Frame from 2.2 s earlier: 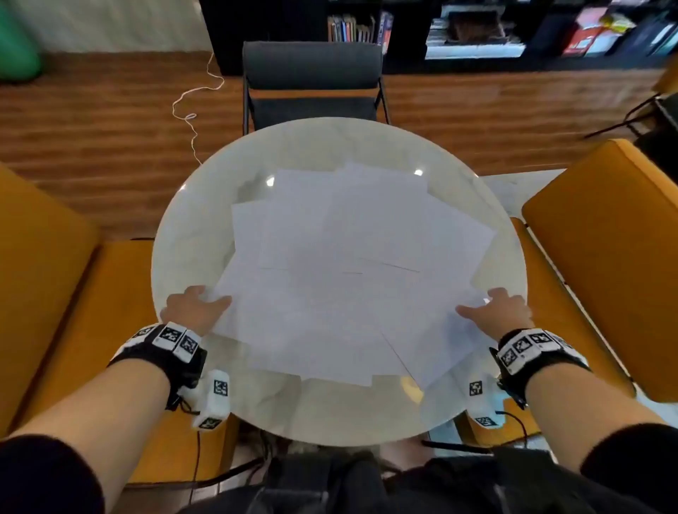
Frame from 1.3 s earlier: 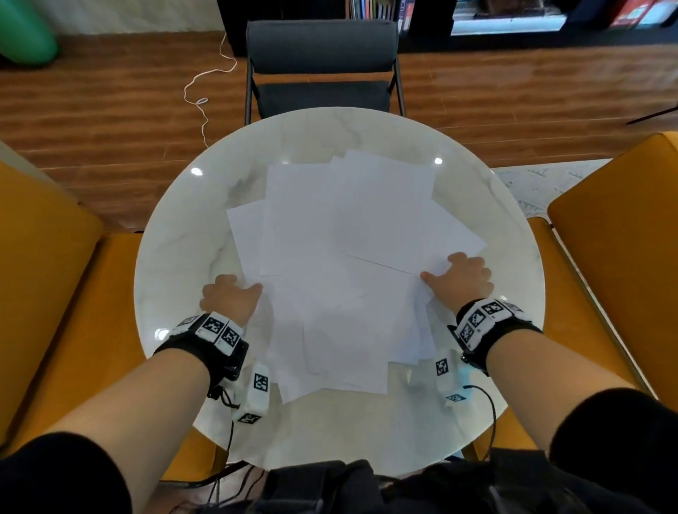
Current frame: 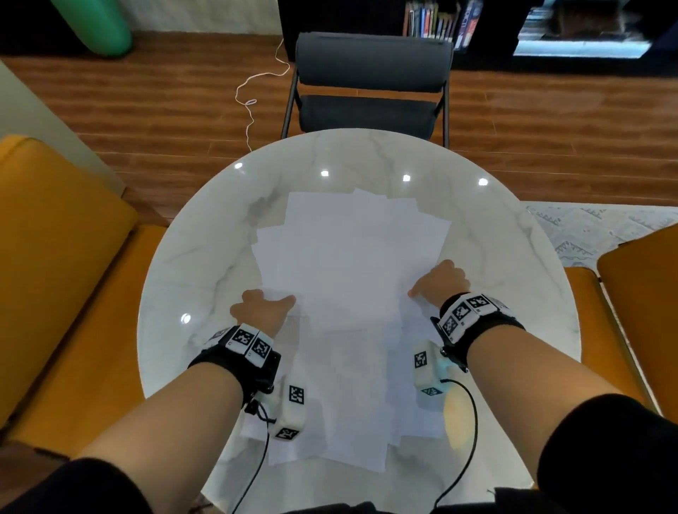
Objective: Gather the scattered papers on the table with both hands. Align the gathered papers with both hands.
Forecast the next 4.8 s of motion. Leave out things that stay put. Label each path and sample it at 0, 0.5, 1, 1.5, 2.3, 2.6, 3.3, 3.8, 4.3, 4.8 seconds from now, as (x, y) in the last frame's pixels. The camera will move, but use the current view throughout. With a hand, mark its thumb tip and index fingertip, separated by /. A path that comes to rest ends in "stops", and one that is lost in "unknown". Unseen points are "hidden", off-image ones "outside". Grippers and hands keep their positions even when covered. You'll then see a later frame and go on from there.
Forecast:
stack of white paper sheets: (347, 313) (339, 315) (336, 320) (332, 320) (335, 317) (336, 307) (342, 297) (351, 290) (334, 325) (325, 322)
left hand: (291, 296)/(258, 296) (282, 298)/(263, 291) (305, 296)/(281, 296) (292, 298)/(274, 290) (280, 289)/(258, 291) (287, 285)/(264, 279) (292, 279)/(276, 272) (299, 306)/(292, 291) (287, 321)/(285, 316) (279, 313)/(277, 319)
right hand: (413, 291)/(443, 275) (385, 288)/(426, 274) (373, 283)/(414, 277) (382, 283)/(418, 272) (386, 269)/(396, 266) (377, 276)/(381, 273) (385, 270)/(386, 258) (376, 282)/(379, 265) (376, 299)/(386, 300) (385, 324)/(392, 315)

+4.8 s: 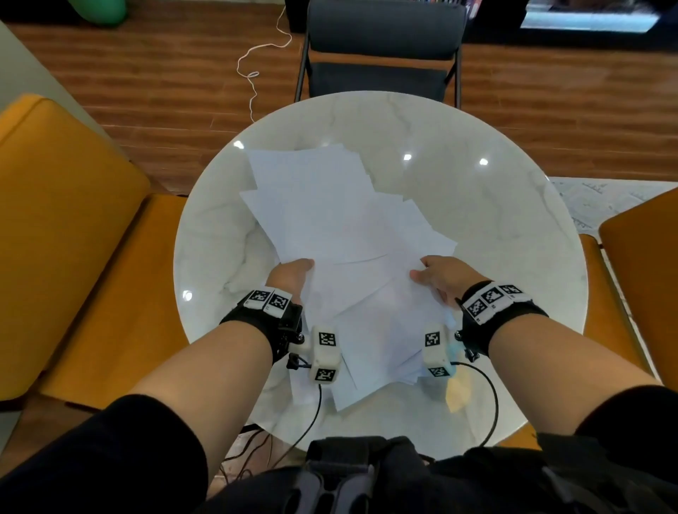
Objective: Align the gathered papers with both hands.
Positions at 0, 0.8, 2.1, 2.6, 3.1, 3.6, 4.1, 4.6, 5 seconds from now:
stack of white paper sheets: (352, 270) (368, 261) (376, 260) (369, 269) (369, 268) (363, 264) (360, 290) (356, 296) (362, 297)
left hand: (311, 260)/(306, 267) (359, 261)/(360, 265) (299, 233)/(287, 231) (285, 212)/(264, 225) (297, 242)/(295, 244) (316, 247)/(319, 246) (320, 233)/(323, 224) (316, 258)/(283, 254) (300, 255)/(307, 263)
right hand: (408, 271)/(412, 266) (422, 289)/(428, 289) (451, 287)/(457, 288) (444, 289)/(450, 290) (429, 268)/(434, 271) (395, 289)/(401, 293) (407, 275)/(422, 254) (418, 277)/(437, 274) (417, 269)/(432, 272)

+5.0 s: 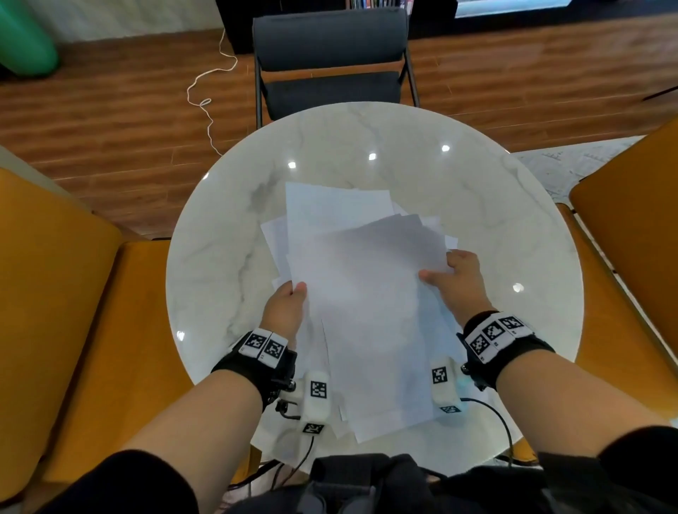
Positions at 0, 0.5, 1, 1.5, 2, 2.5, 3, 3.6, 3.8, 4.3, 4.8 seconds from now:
stack of white paper sheets: (371, 313) (375, 306) (372, 292) (376, 260) (374, 277) (358, 283) (350, 288) (342, 279) (340, 278) (336, 281) (330, 281)
left hand: (300, 283)/(308, 289) (301, 291)/(309, 288) (293, 276)/(297, 283) (295, 216)/(317, 224) (292, 251)/(295, 256) (295, 262)/(290, 254) (278, 262)/(281, 262) (277, 274)/(263, 276) (281, 291)/(253, 275) (264, 319)/(254, 284) (258, 319)/(243, 292)
right hand: (419, 274)/(433, 274) (434, 260)/(432, 245) (415, 245)/(415, 239) (421, 205)/(423, 191) (429, 232)/(431, 229) (405, 242)/(413, 250) (424, 257)/(421, 243) (415, 294)/(428, 263) (414, 293)/(430, 264) (407, 285)/(407, 268) (430, 276)/(433, 251)

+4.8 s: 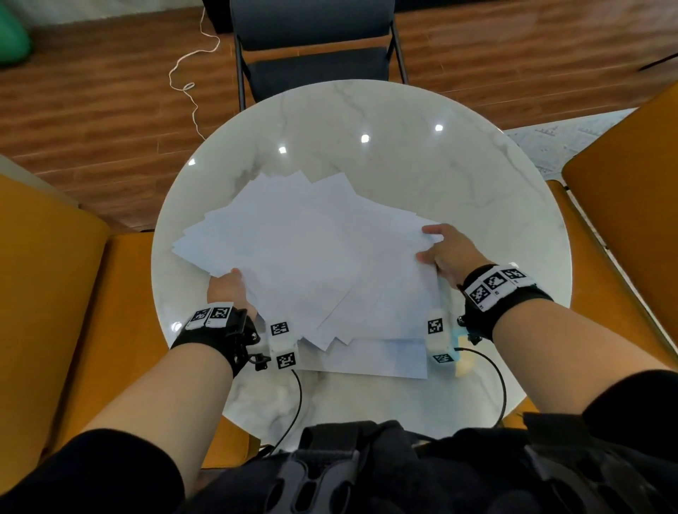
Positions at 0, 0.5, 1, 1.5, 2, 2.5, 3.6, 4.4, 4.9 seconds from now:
stack of white paper sheets: (318, 267) (333, 283) (350, 288) (355, 274) (386, 266) (374, 281) (352, 292) (351, 301) (348, 305)
left hand: (247, 308)/(231, 282) (267, 284)/(261, 285) (283, 258)/(296, 278) (315, 266)/(296, 256) (337, 248)/(341, 236) (331, 251)/(306, 239) (313, 250)/(296, 257) (310, 252)/(295, 264) (306, 258)/(287, 267)
right hand: (419, 258)/(422, 233) (450, 193)/(455, 170) (418, 212)/(417, 195) (409, 276)/(422, 292) (420, 262)/(421, 247) (418, 247)/(428, 244) (380, 248)/(397, 247) (374, 243)/(391, 249) (376, 246)/(387, 248)

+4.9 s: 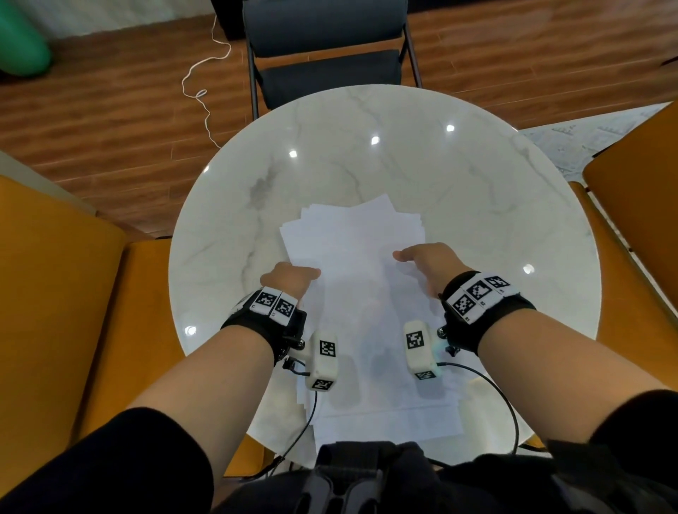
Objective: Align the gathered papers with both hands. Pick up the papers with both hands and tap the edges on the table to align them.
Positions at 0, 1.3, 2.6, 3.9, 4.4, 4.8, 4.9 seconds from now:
stack of white paper sheets: (366, 316) (345, 119) (356, 184) (351, 206) (355, 173) (350, 193) (349, 203)
left hand: (323, 268)/(303, 277) (266, 139)/(256, 123) (259, 156)/(252, 138) (284, 196)/(280, 178) (280, 173)/(275, 147) (281, 176)/(268, 152) (295, 194)/(273, 167)
right hand: (394, 256)/(405, 257) (416, 135)/(422, 114) (398, 179)/(412, 148) (416, 194)/(430, 159) (427, 166)/(435, 143) (420, 171)/(426, 149) (411, 183)/(418, 155)

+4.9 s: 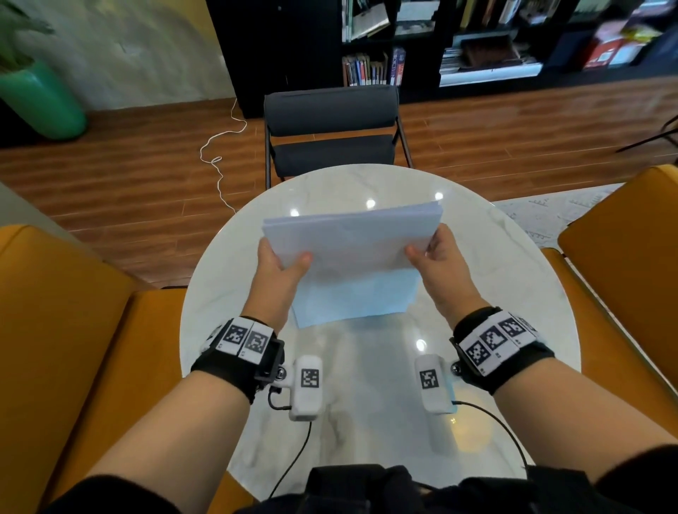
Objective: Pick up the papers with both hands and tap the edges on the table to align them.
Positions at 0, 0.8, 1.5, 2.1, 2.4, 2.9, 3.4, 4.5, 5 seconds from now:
stack of white paper sheets: (354, 263) (342, 266) (348, 284) (348, 276) (344, 285) (342, 290) (360, 267) (370, 272) (365, 272)
left hand: (309, 254)/(292, 232) (301, 242)/(278, 208) (283, 289)/(270, 268) (275, 286)/(269, 260) (271, 290)/(266, 273) (294, 246)/(302, 243) (293, 266)/(286, 244) (322, 300)/(317, 284) (298, 282)/(292, 267)
right hand: (405, 248)/(410, 227) (396, 230)/(398, 227) (413, 284)/(411, 261) (412, 274)/(411, 251) (410, 285)/(408, 265) (369, 271)/(361, 262) (401, 266)/(399, 249) (403, 307)/(404, 298) (421, 264)/(447, 230)

